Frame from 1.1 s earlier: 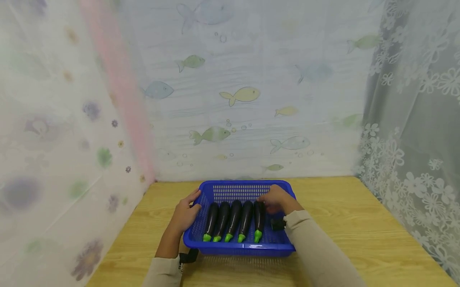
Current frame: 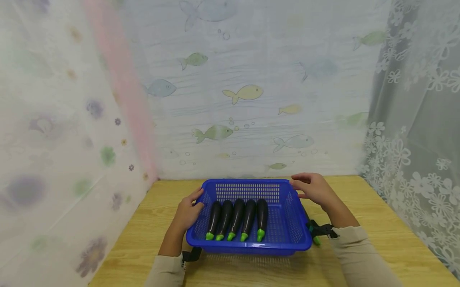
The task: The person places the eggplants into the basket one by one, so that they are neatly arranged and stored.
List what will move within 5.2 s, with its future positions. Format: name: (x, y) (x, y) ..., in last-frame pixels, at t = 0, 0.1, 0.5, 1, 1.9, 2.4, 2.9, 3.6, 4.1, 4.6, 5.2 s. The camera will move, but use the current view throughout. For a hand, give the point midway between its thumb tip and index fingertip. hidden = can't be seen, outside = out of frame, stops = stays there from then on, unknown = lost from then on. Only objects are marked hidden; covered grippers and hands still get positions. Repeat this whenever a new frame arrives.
dark purple eggplant with green stem: hidden (309, 223) (309, 223) (309, 223) (315, 217) (316, 214) (316, 208) (312, 198) (300, 194) (288, 196) (275, 206)
right hand: (289, 179) (293, 180) (300, 191) (299, 207) (311, 204) (312, 202) (313, 195) (308, 184) (297, 181) (286, 182) (273, 195)

